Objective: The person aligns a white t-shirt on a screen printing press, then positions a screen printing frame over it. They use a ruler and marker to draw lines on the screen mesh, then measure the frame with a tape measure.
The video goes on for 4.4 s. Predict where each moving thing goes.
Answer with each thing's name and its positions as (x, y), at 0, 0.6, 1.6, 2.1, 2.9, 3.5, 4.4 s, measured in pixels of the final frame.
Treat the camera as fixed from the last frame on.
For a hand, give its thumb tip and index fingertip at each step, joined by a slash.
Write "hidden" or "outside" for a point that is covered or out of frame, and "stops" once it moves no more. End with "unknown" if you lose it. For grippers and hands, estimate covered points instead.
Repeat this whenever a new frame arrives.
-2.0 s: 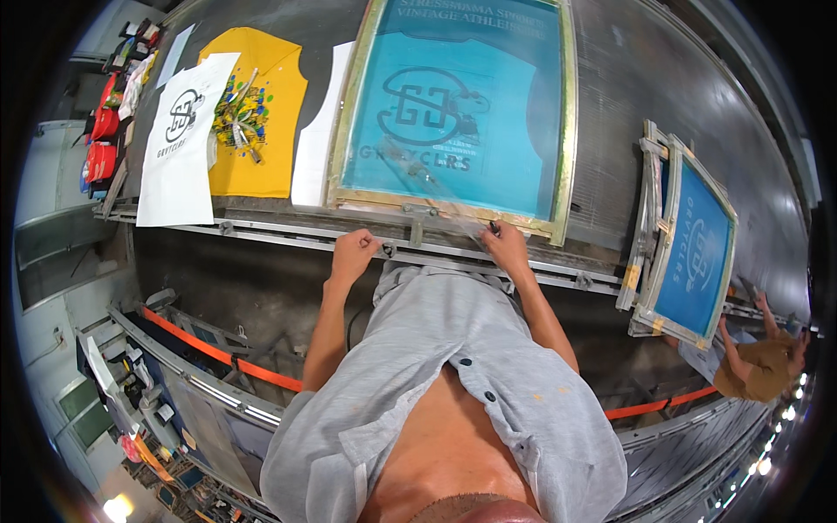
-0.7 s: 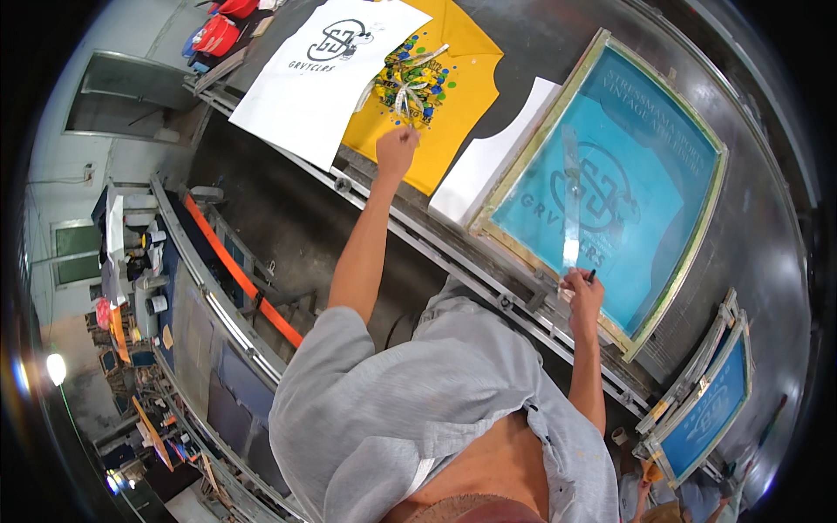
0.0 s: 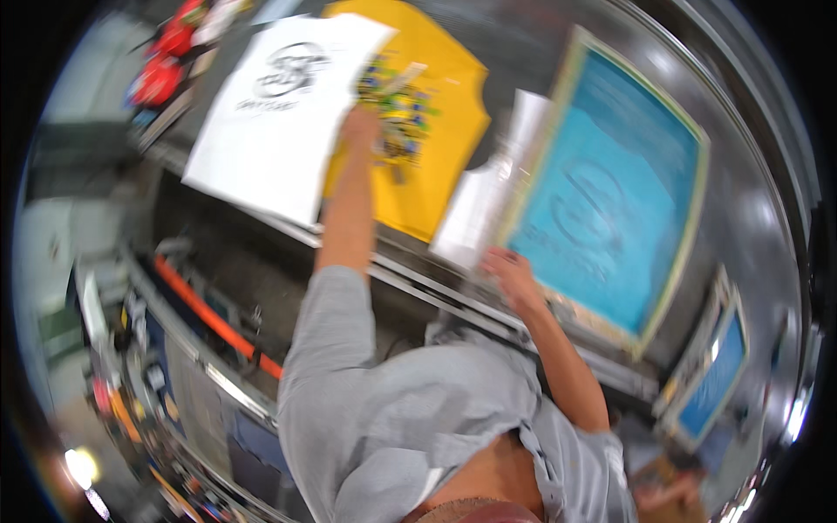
clear plastic ruler: (504, 183) (507, 209) stops
yellow tape measure: (386, 102) (519, 216) (624, 326) (649, 328) (633, 323) stops
black marker pen: (587, 293) (561, 280) (644, 327) (693, 307) (665, 261) stops
left hand: (388, 110)/(376, 115) (515, 228)/(507, 240) (622, 335)/(614, 330) (636, 351)/(641, 324) (647, 294)/(645, 258) stops
right hand: (497, 258)/(497, 253) (553, 266)/(540, 261) (647, 310)/(633, 306) (687, 301)/(682, 303) (659, 261)/(661, 269) stops

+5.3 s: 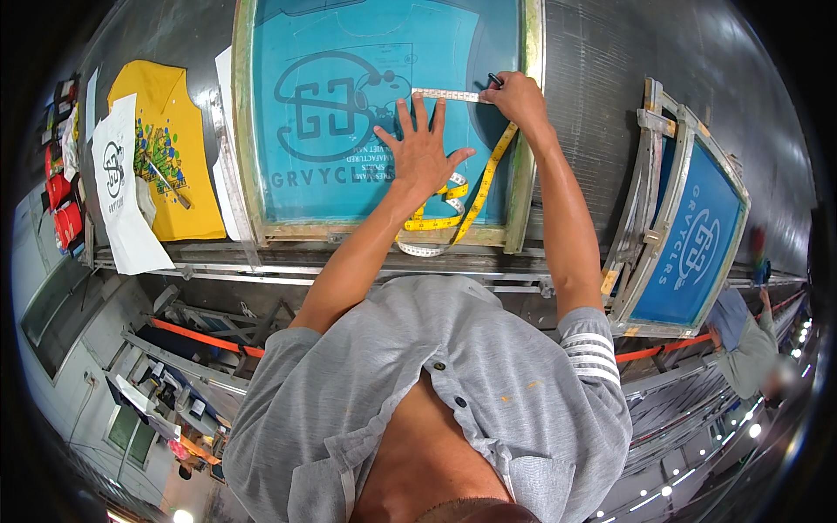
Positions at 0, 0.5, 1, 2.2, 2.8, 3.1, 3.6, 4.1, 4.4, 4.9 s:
large teal screen printing frame: (385, 105) (385, 105) (385, 105) (385, 105) (372, 93) (363, 87) (340, 104) (425, 132) (433, 120) (404, 164)
yellow tape measure: (451, 201) (451, 201) (453, 200) (451, 194) (438, 193) (438, 185) (460, 194) (492, 226) (507, 221) (489, 276)
black marker pen: (494, 80) (495, 80) (496, 81) (505, 78) (534, 203) hidden hidden hidden hidden hidden
right hand: (483, 95)/(494, 93) (483, 96)/(495, 93) (484, 97)/(495, 93) (488, 89)/(499, 90) (511, 198)/(535, 200) (512, 184)/(541, 187) (548, 192)/(571, 199) (573, 225)/(592, 225) (575, 226)/(593, 225) (610, 272)/(614, 273)

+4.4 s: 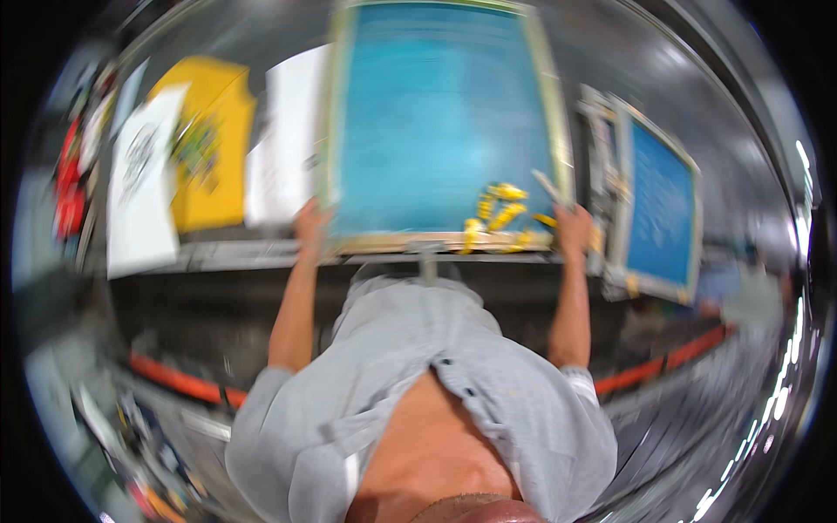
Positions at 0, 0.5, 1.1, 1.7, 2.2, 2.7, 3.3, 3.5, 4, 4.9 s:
large teal screen printing frame: (445, 124) (434, 134) (449, 131) (449, 131) (452, 139) (442, 124) (445, 130) (452, 129) (562, 124) (660, 215)
clear plastic ruler: (262, 177) (271, 172) (262, 152) (400, 157) stops
yellow tape measure: (504, 212) (502, 218) (483, 205) (471, 182) stops
black marker pen: hidden hidden (502, 209) (533, 184) (547, 209) (558, 232) (460, 260) (461, 259) (562, 269) (624, 320)
left hand: (334, 209)/(328, 199) (291, 203)/(265, 206) (282, 213)/(267, 213) (379, 207)/(364, 194) (339, 199)/(345, 204) (285, 201)/(282, 207) (337, 184)/(342, 180) (339, 194)/(344, 168) (433, 168)/(442, 134) (605, 220)/(609, 203)
right hand: (557, 207)/(572, 209) (591, 187)/(595, 197) (492, 208)/(518, 193) (515, 179)/(527, 180) (559, 210)/(579, 215) (540, 224)/(548, 232) (440, 262)/(453, 247) (438, 268)/(458, 244) (542, 274)/(560, 247) (630, 313)/(638, 303)

